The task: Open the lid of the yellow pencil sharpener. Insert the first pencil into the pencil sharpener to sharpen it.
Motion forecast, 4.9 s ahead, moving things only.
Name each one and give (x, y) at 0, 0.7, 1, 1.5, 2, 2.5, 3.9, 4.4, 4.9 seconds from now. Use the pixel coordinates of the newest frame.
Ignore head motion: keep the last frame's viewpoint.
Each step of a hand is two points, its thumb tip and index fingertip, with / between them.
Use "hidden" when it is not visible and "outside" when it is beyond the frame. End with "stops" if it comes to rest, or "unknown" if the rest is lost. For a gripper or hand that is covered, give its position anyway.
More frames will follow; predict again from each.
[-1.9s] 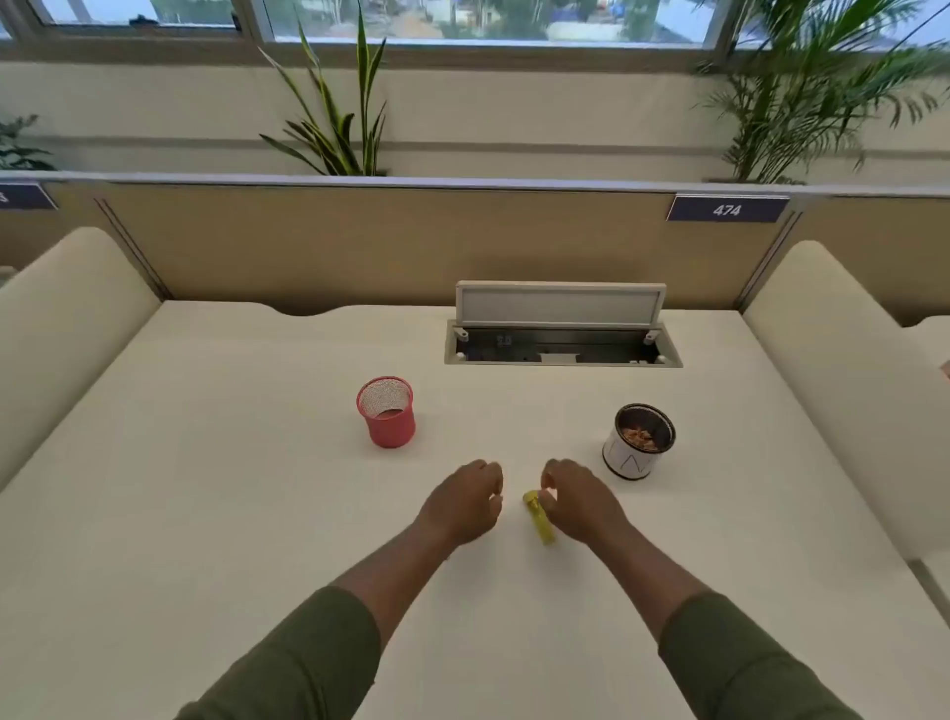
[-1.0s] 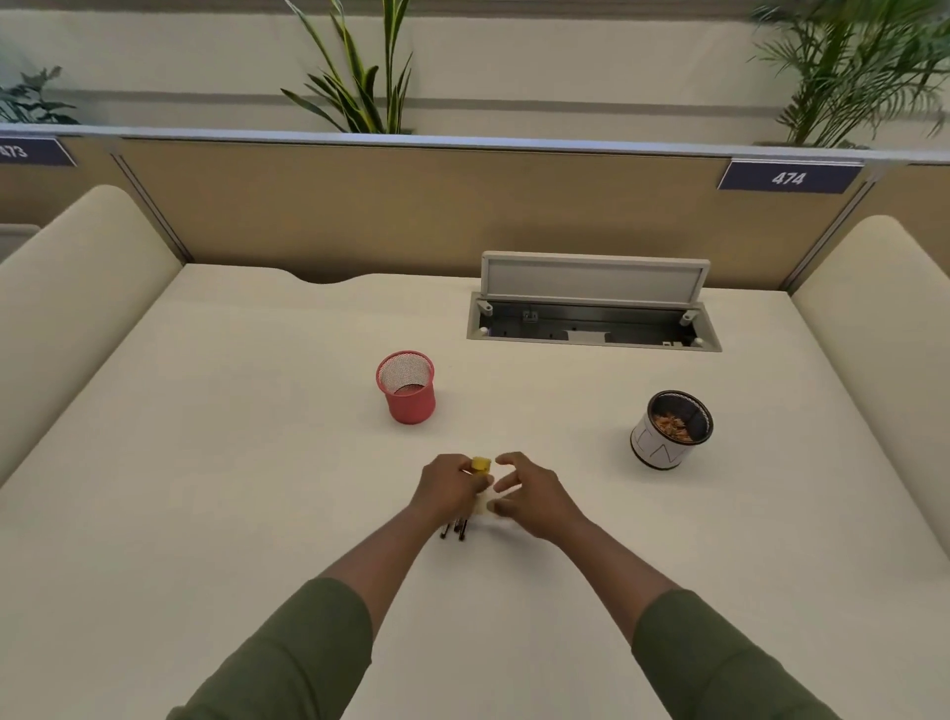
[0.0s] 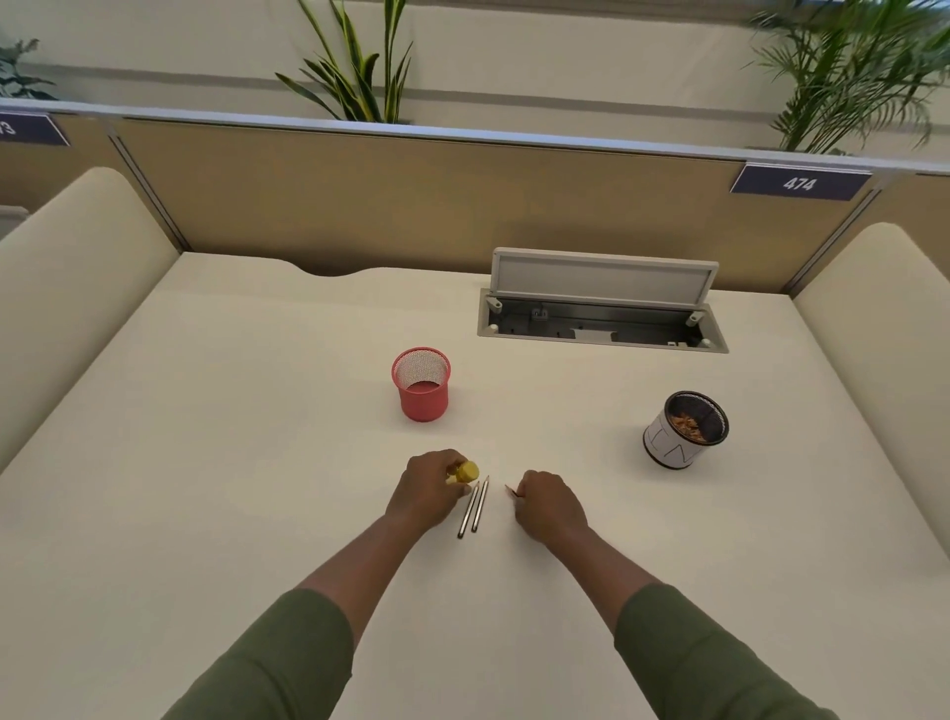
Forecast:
yellow pencil sharpener: (462, 474) (482, 480) (486, 483) (489, 489) (490, 484) (494, 482) (499, 480) (510, 489) (515, 486)
black and silver pencil: (517, 496) (536, 497) (535, 495) (539, 499) (542, 504) (545, 508) (546, 487) stops
left hand: (468, 488)/(468, 472) (495, 498)/(484, 478) (499, 500)/(486, 477) (505, 502)/(494, 483) (503, 509)/(489, 482) (498, 501)/(499, 478) (501, 495)/(508, 472) (514, 505)/(523, 479) (518, 502)/(518, 480)
right hand: (528, 498)/(525, 497) (546, 497)/(541, 503) (537, 489)/(543, 489) (506, 479)/(501, 478) (524, 462)/(511, 473) (533, 458)/(524, 464) (551, 486)/(546, 491) (545, 485)/(538, 482) (555, 485)/(555, 490)

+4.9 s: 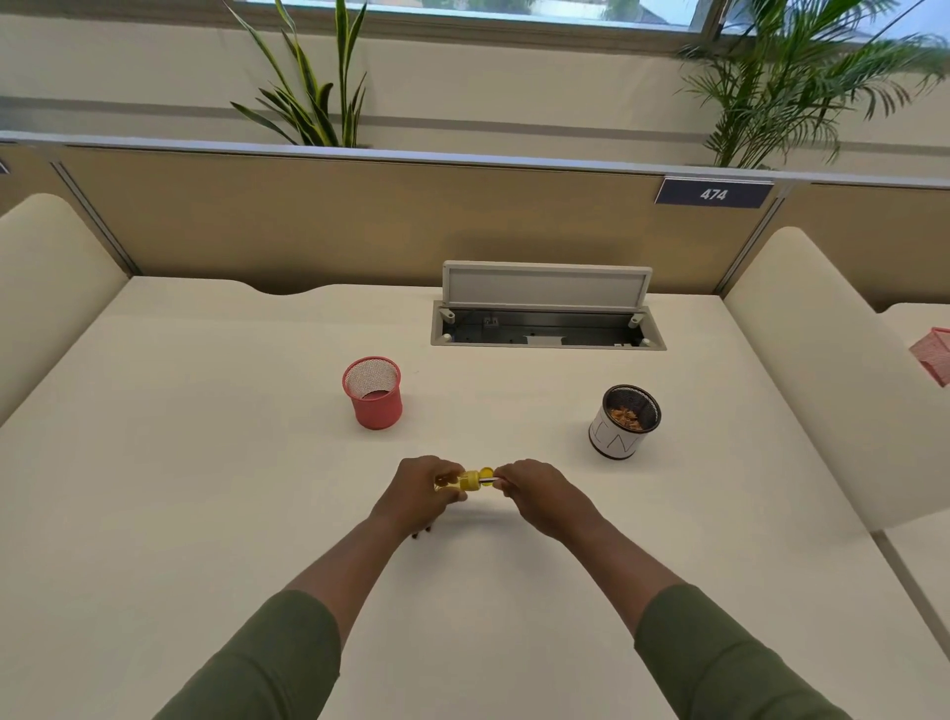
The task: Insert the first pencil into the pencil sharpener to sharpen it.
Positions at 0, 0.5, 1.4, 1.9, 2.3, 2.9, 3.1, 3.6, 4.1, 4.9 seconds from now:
left hand: (465, 496)/(466, 476) (453, 493)/(467, 470) (439, 486)/(460, 467) (452, 490)/(467, 473) (443, 491)/(458, 467) (453, 494)/(462, 474) (449, 494)/(463, 473) (448, 488)/(455, 467) (447, 493)/(461, 472) (449, 496)/(459, 477)
right hand: (499, 478)/(501, 484) (500, 476)/(498, 503) (493, 474)/(495, 503) (496, 479)/(506, 483) (494, 471)/(495, 497) (497, 490)/(507, 492) (494, 474)/(504, 487) (489, 472)/(495, 485) (496, 474)/(502, 500) (497, 474)/(502, 485)

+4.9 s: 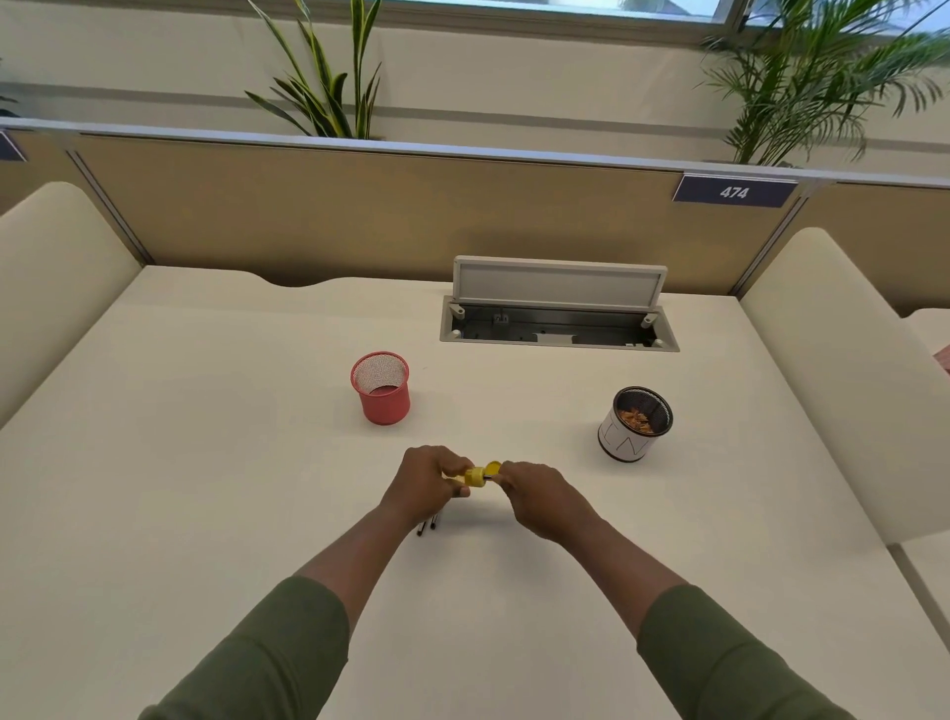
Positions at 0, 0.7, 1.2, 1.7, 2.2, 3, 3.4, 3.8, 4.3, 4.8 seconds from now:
yellow pencil sharpener: (468, 477) (467, 475) (467, 474) (463, 474) (466, 475) (450, 462) (450, 457) (453, 461) (452, 466) (463, 475)
left hand: (455, 495)/(465, 477) (463, 487)/(472, 475) (459, 497)/(474, 469) (458, 489)/(467, 468) (458, 496)/(471, 470) (443, 480)/(460, 455) (447, 476)/(456, 452) (455, 482)/(458, 454) (450, 483)/(457, 458) (454, 494)/(469, 469)
right hand: (505, 475)/(509, 486) (499, 474)/(506, 481) (502, 471)/(504, 499) (495, 478)/(497, 478) (496, 470)/(507, 492) (499, 465)/(493, 498) (508, 466)/(493, 483) (495, 477)/(495, 483) (497, 475)/(498, 480) (496, 480)/(504, 487)

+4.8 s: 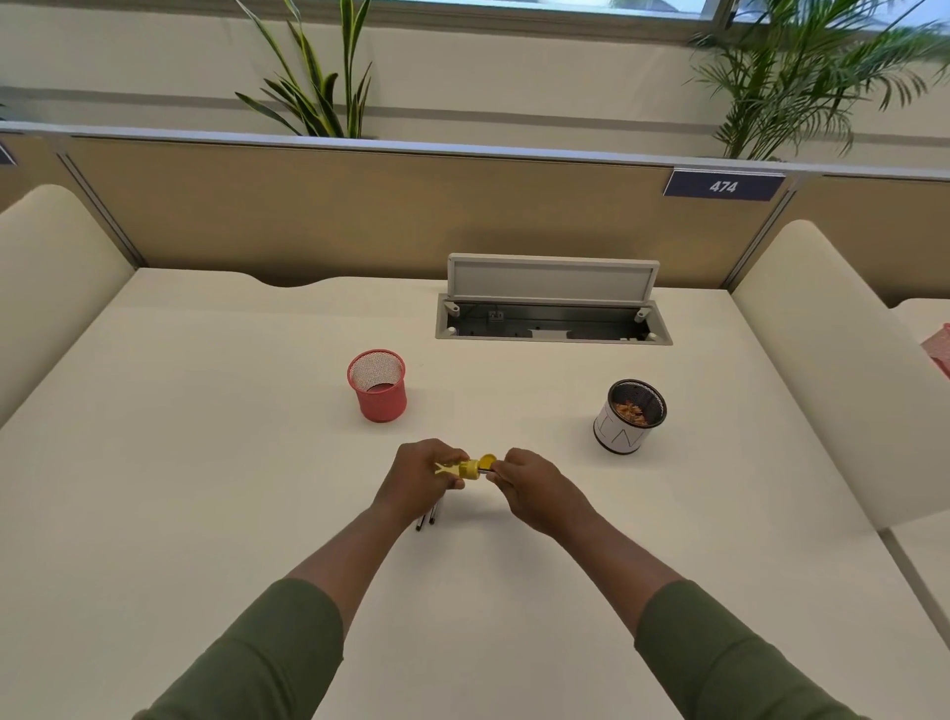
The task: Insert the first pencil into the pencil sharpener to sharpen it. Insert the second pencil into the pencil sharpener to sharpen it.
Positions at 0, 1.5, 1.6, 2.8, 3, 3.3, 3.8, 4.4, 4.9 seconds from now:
yellow pencil sharpener: (460, 469) (442, 427) (441, 429) (400, 468) (402, 469) (406, 464) (441, 460) (460, 466) (463, 467)
black and silver pencil: (493, 471) (496, 470) (495, 473) (513, 499) stops
black and silver pencil: (435, 512) (435, 512) (435, 512) (420, 494) (426, 480) (441, 480) (487, 459) (502, 463) (505, 465)
left hand: (452, 488)/(466, 463) (443, 440)/(449, 428) (441, 439)/(449, 430) (401, 473)/(401, 460) (401, 474)/(402, 461) (409, 469)/(407, 458) (448, 479)/(444, 458) (466, 485)/(465, 457) (459, 483)/(461, 463)
right hand: (493, 473)/(502, 480) (499, 464)/(487, 484) (499, 470)/(487, 485) (438, 488)/(447, 493) (454, 500)/(453, 500) (467, 495)/(469, 495) (505, 469)/(496, 472) stops

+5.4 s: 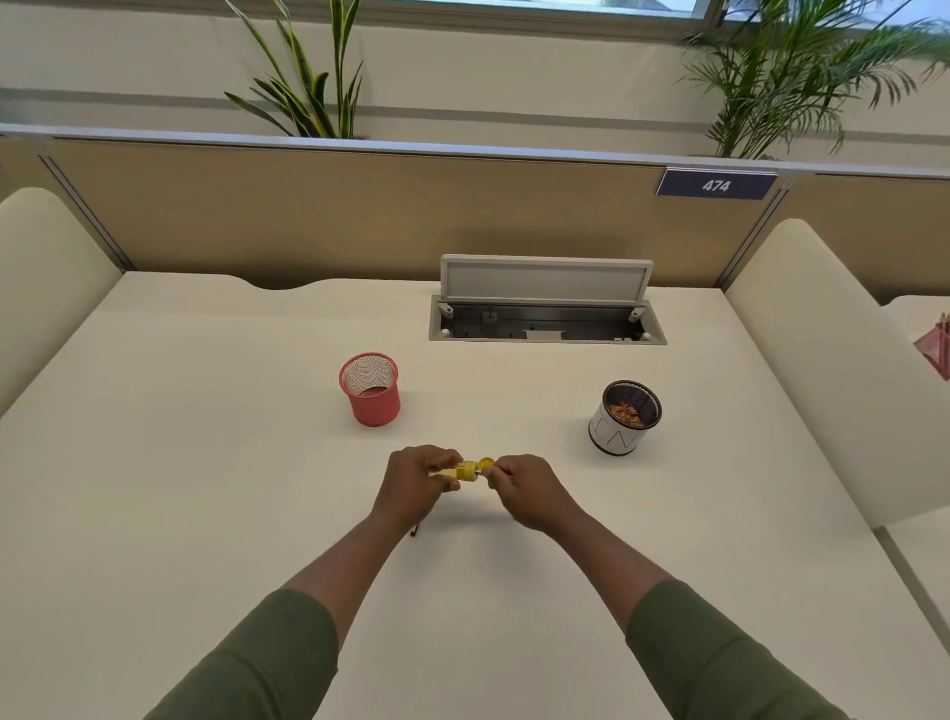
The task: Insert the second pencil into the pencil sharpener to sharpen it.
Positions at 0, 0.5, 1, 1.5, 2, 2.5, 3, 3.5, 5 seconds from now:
right hand: (490, 467)/(495, 493) (488, 465)/(496, 473) (491, 462)/(501, 491) (489, 467)/(497, 473) (490, 463)/(498, 487) (484, 471)/(488, 472) (484, 471)/(494, 488) (482, 457)/(485, 479) (491, 484)/(504, 490)

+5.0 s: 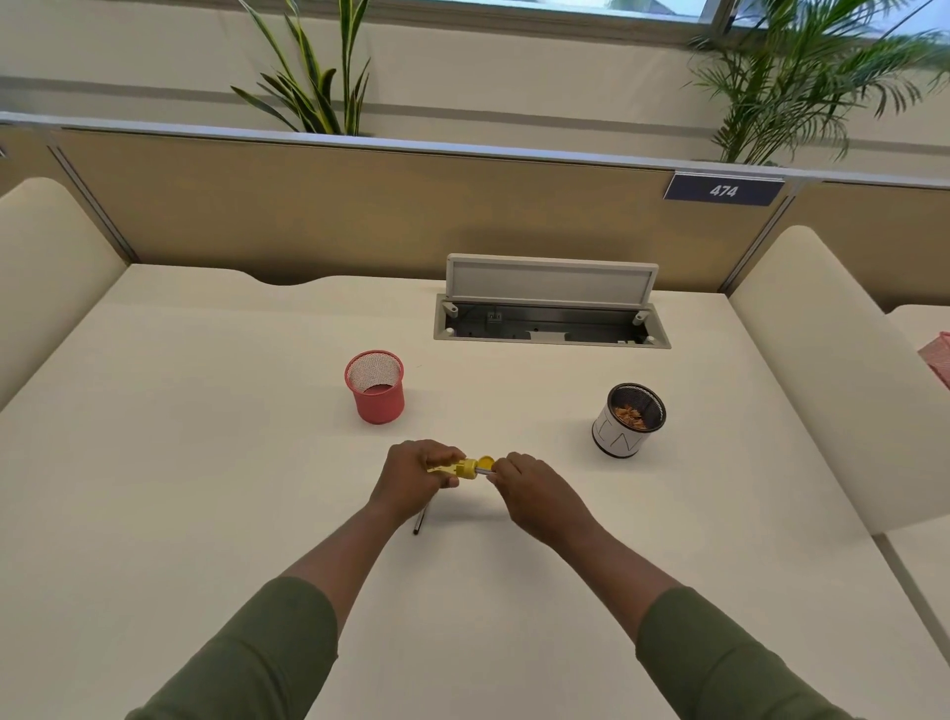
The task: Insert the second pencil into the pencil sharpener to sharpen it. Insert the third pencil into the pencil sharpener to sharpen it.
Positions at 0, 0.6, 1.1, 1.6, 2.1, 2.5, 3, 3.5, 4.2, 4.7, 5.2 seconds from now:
yellow pencil sharpener: (457, 469) (459, 464) (444, 459) (439, 445) (433, 454) (423, 462) (406, 464) (403, 459) (443, 457) (454, 465) (457, 470)
black and silver pencil: (488, 472) (492, 479) (499, 477) (505, 477) (529, 486) (524, 488) (527, 495) (527, 495) hidden hidden hidden
black and silver pencil: (422, 518) (422, 518) (422, 518) (422, 518) (422, 518) (422, 518) (422, 518) (427, 482) (498, 454) (501, 462) (500, 469)
left hand: (452, 489)/(462, 459) (448, 481)/(468, 457) (439, 478)/(450, 452) (440, 462)/(445, 445) (436, 466)/(436, 455) (424, 477)/(424, 462) (408, 473)/(403, 460) (405, 470)/(402, 458) (437, 467)/(453, 450) (449, 477)/(465, 457) (443, 482)/(459, 468)
right hand: (496, 484)/(508, 490) (497, 478)/(500, 491) (506, 469)/(504, 490) (504, 478)/(496, 489) (538, 494)/(534, 492) (535, 497)/(531, 499) (432, 486)/(442, 479) (438, 490)/(445, 495) (501, 456)/(489, 456) (500, 466)/(488, 461) (501, 469)/(495, 463)

